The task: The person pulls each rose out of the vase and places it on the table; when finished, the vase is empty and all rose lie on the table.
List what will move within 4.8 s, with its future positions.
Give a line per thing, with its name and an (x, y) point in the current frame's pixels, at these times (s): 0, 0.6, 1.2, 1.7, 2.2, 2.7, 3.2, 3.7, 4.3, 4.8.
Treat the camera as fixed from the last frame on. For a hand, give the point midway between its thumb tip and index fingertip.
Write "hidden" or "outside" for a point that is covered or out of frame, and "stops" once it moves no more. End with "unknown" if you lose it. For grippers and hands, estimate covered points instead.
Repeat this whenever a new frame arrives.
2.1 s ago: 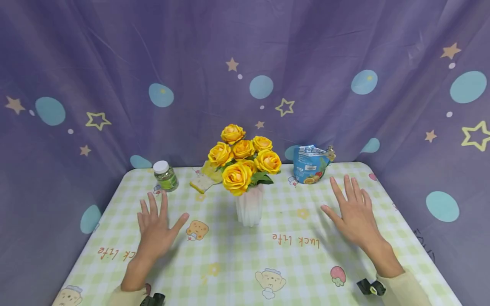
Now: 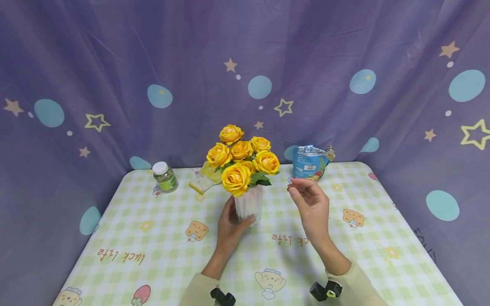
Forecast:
yellow rose: (236, 178) (236, 178) (236, 178) (236, 178) (236, 178) (237, 178) (240, 176) (250, 175) (284, 172) (318, 168)
right hand: (287, 184) (275, 180) (264, 182) (249, 193) (242, 188) (240, 185) (243, 184) (249, 180) (267, 174) (287, 171)

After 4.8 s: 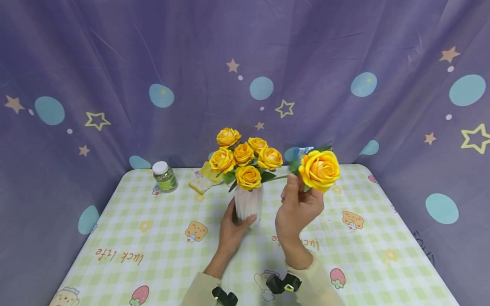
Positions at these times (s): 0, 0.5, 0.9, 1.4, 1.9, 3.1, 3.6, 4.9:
yellow rose: (319, 170) (368, 160) (388, 155) (380, 138) (330, 141) (278, 180) (271, 185) (267, 196)
right hand: (289, 173) (319, 165) (335, 162) (337, 155) (308, 164) (273, 192) (268, 206) (269, 206)

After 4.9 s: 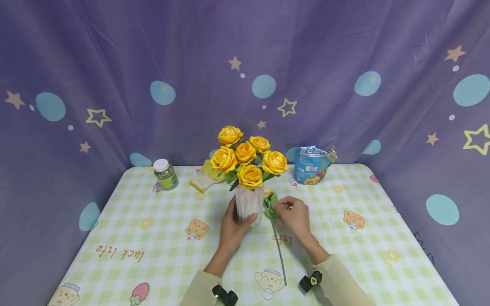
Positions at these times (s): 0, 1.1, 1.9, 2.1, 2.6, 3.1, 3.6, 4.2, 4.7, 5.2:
yellow rose: (274, 162) (274, 162) (274, 162) (274, 162) (273, 163) (280, 161) (292, 155) (313, 148) (329, 142) (351, 135)
right hand: (270, 205) (280, 184) (265, 178) (262, 178) (260, 179) (265, 176) (273, 170) (287, 161) (300, 155) (318, 146)

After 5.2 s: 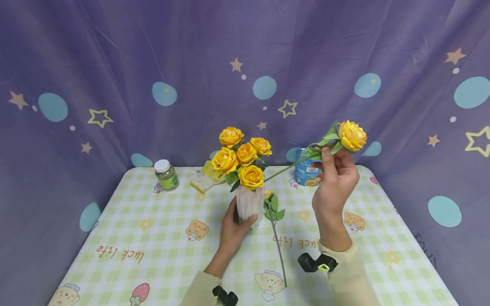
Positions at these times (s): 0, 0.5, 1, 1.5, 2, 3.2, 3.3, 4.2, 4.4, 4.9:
yellow rose: (351, 136) (383, 130) (358, 129) (316, 149) (300, 166) (283, 187) (281, 188) stops
right hand: (318, 147) (344, 141) (334, 148) (304, 166) (292, 181) (279, 200) (278, 202) (281, 199) (285, 196) (287, 187)

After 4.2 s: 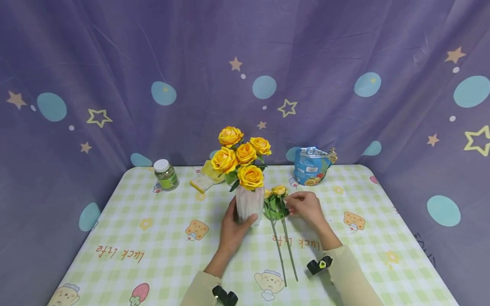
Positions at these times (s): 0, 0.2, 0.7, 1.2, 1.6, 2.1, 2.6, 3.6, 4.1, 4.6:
right hand: (281, 199) (284, 195) (287, 186) (285, 181) (284, 175) (274, 168) (261, 165) (257, 161) stops

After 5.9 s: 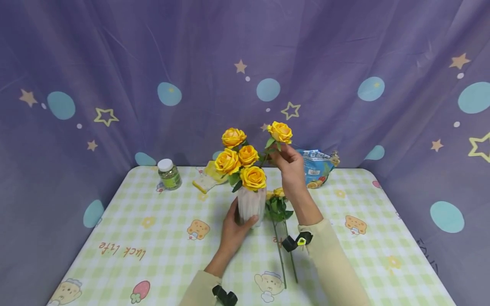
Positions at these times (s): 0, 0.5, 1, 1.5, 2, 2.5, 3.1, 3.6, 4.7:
yellow rose: (280, 132) (290, 125) (308, 115) (326, 109) (344, 111) (366, 111) (357, 112) (332, 135) (310, 172)
right hand: (265, 150) (272, 141) (288, 133) (303, 128) (316, 126) (333, 124) (333, 133) (317, 155) (300, 188)

